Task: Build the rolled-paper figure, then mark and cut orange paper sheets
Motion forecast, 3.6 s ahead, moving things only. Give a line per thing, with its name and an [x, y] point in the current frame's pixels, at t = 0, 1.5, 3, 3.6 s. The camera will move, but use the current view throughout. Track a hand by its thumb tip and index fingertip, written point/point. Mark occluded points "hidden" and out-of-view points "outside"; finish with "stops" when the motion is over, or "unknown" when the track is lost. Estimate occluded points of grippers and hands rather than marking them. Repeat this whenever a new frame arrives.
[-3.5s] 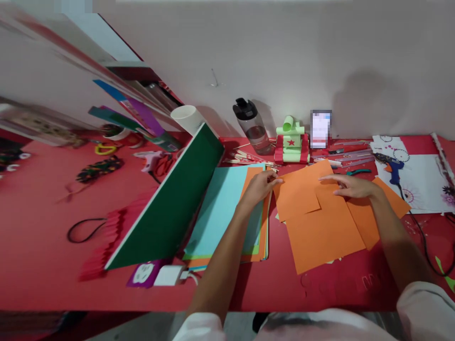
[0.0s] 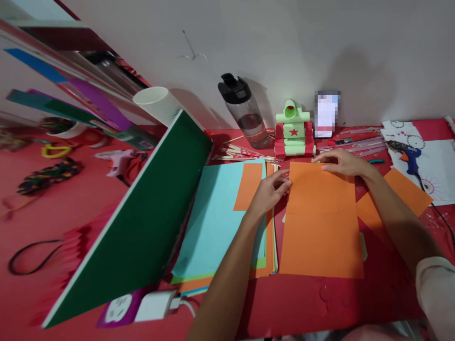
left hand: [291, 182]/[290, 171] [294, 183]/[295, 180] [287, 175]/[289, 166] [284, 173]/[287, 165]

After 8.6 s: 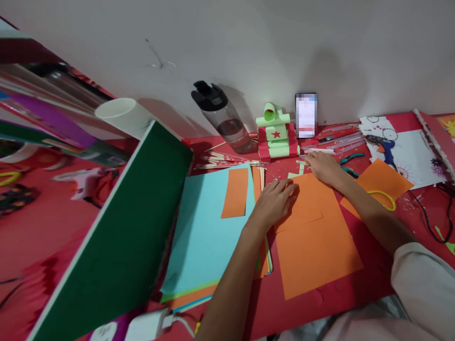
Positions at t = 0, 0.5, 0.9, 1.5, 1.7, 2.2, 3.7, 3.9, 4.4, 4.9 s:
light green pen: [303, 163] [303, 163] hidden hidden hidden hidden [321, 175] stops
left hand: [293, 195]/[297, 189] [291, 201]/[301, 187] [293, 200]/[304, 185] [302, 191]/[306, 185] [303, 189]/[307, 184] [305, 189]/[308, 184] [299, 194]/[306, 186] stops
right hand: [312, 163]/[306, 165] [313, 164]/[304, 161] [304, 162]/[304, 161] [307, 162]/[309, 159] [306, 164]/[307, 161] [327, 164]/[311, 154] [312, 176]/[310, 176] stops

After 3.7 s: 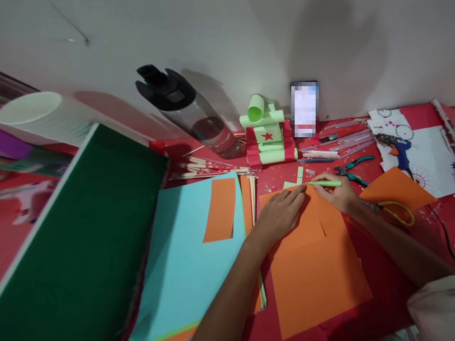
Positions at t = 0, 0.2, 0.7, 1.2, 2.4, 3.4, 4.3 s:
light green pen: [325, 184] [324, 183] [324, 183] [324, 183] [325, 183] [332, 178] [288, 240]
right hand: [314, 186]/[312, 185] [315, 186]/[312, 184] [316, 185]/[313, 184] [315, 185]/[313, 184] [315, 186]/[314, 186] [317, 183]/[320, 183] [282, 253]/[283, 251]

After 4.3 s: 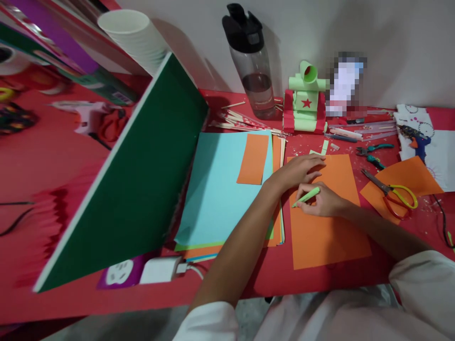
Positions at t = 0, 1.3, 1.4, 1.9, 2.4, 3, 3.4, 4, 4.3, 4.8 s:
light green pen: [307, 197] [305, 197] [306, 196] [306, 195] [307, 195] [341, 173] [370, 158] [344, 153] [343, 152] [360, 144]
left hand: [319, 172]/[326, 168] [319, 173]/[325, 168] [320, 173]/[326, 168] [320, 173]/[326, 168] [320, 173]/[326, 169] [319, 174]/[326, 168] [320, 172]/[324, 171] [322, 161]/[322, 154] [327, 156]/[323, 155] [322, 147]/[320, 148]
right hand: [300, 206]/[301, 205] [300, 206]/[300, 206] [300, 206]/[301, 205] [301, 205]/[302, 204] [302, 204]/[303, 204] [324, 180]/[324, 179] [358, 153]/[350, 151] [336, 152]/[332, 151] [327, 158]/[329, 154] [357, 133]/[337, 145]

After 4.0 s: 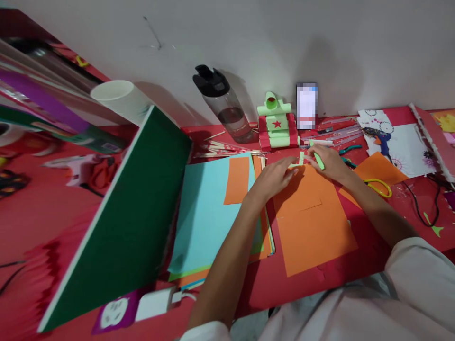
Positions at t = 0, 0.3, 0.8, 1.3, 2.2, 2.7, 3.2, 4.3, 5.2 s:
small orange paper rectangle: [299, 194] [299, 194] [299, 194] [299, 194] [295, 192] [288, 190] hidden [239, 185] [239, 185]
large orange paper sheet: [311, 217] [311, 217] [311, 217] [311, 217] [311, 217] [311, 217] [310, 219] [321, 220] [299, 152]
scissors with yellow and red handles: [373, 187] [373, 187] [373, 187] [373, 187] [373, 187] [373, 187] [373, 187] [373, 187] [355, 186]
light green pen: [318, 159] [312, 159] [323, 150] [315, 155] [307, 152] [306, 152] [306, 152] [306, 152] hidden
left hand: [298, 170]/[299, 164] [299, 165]/[298, 164] [293, 158]/[294, 159] [297, 162]/[298, 162] [275, 179]/[276, 170] [269, 169]/[269, 174] unknown
right hand: [310, 160]/[307, 159] [300, 167]/[301, 163] [315, 142]/[305, 153] [304, 152]/[309, 157] [312, 156]/[304, 150] [312, 163]/[305, 160] [313, 182]/[309, 168] [313, 178]/[314, 174] [367, 194]/[355, 182]

